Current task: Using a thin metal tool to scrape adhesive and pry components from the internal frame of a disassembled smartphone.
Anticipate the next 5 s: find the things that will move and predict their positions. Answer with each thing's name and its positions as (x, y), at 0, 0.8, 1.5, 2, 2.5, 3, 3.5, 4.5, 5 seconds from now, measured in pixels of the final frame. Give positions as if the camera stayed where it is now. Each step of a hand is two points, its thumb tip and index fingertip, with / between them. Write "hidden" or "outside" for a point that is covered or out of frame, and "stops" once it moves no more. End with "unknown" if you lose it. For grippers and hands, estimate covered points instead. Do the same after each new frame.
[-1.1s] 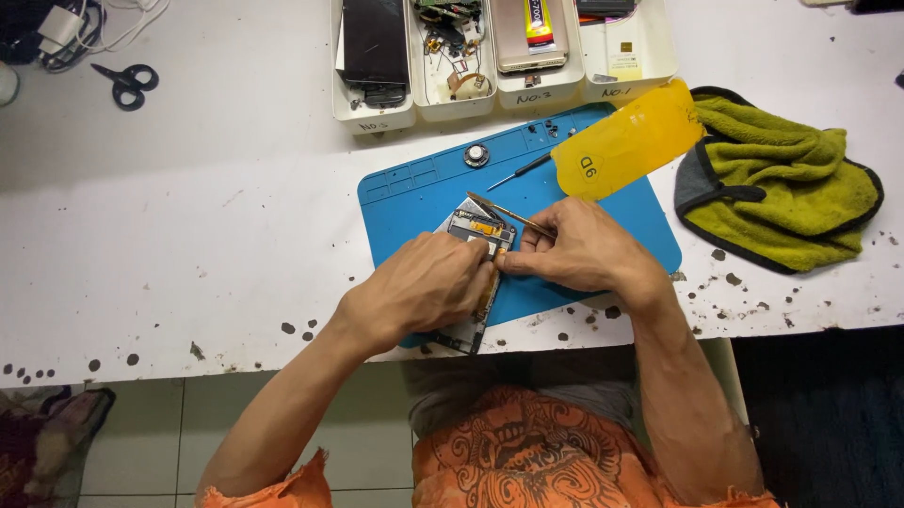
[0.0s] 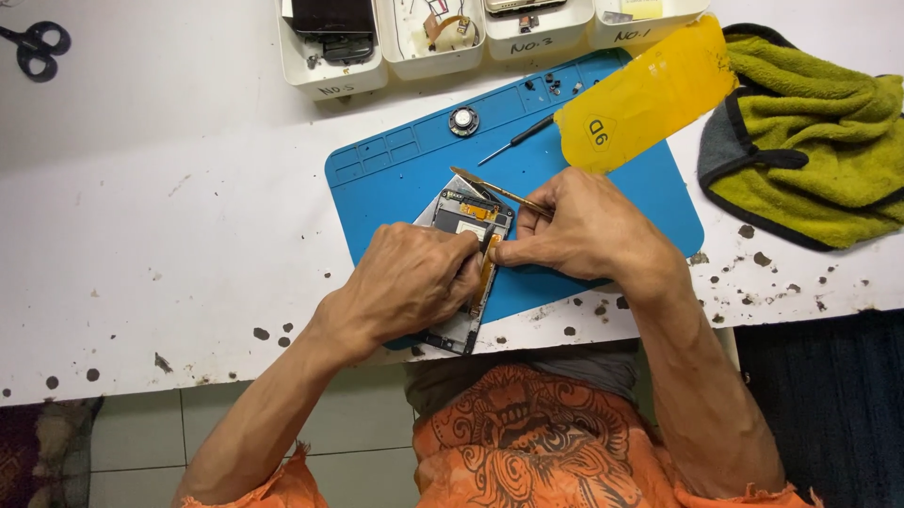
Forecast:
thin gold metal pry tool: (540, 210) (542, 213) (541, 214) (544, 216) (666, 233) (616, 262) (612, 250) (612, 266) (605, 264)
left hand: (469, 252)/(463, 268) (470, 268)/(453, 291) (462, 262)/(454, 280) (455, 256)/(450, 274) (481, 231)/(463, 256) (488, 230)/(469, 259) (489, 225)/(466, 255) (488, 225)/(461, 255) (492, 233)/(453, 255)
right hand: (489, 258)/(533, 256) (490, 257)/(534, 258) (487, 258)/(532, 258) (494, 258)/(533, 263) (712, 218)/(585, 216) (573, 247)/(543, 248) (559, 238)/(534, 250) (552, 253)/(525, 241) (543, 253)/(521, 242)

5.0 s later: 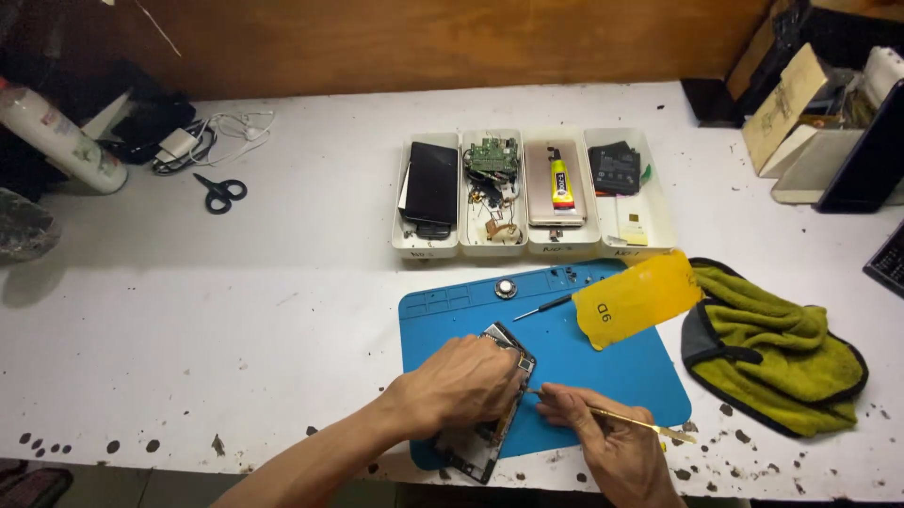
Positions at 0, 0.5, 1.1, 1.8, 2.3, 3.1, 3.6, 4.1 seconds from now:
thin gold metal pry tool: (612, 415) (600, 437) (617, 436) (604, 441) (597, 439) (606, 429) (597, 438) (601, 429)
left hand: (521, 373)/(488, 386) (508, 372)/(478, 387) (516, 373)/(484, 395) (509, 383)/(464, 394) (515, 414)/(471, 401) (502, 390)/(475, 399) (500, 393)/(480, 403) (500, 393)/(479, 406)
right hand: (561, 397)/(542, 386) (548, 423)/(530, 397) (564, 419)/(545, 400) (546, 424)/(531, 398) (540, 424)/(527, 399) (550, 413)/(534, 394) (543, 426)/(530, 398) (549, 418)/(533, 396)

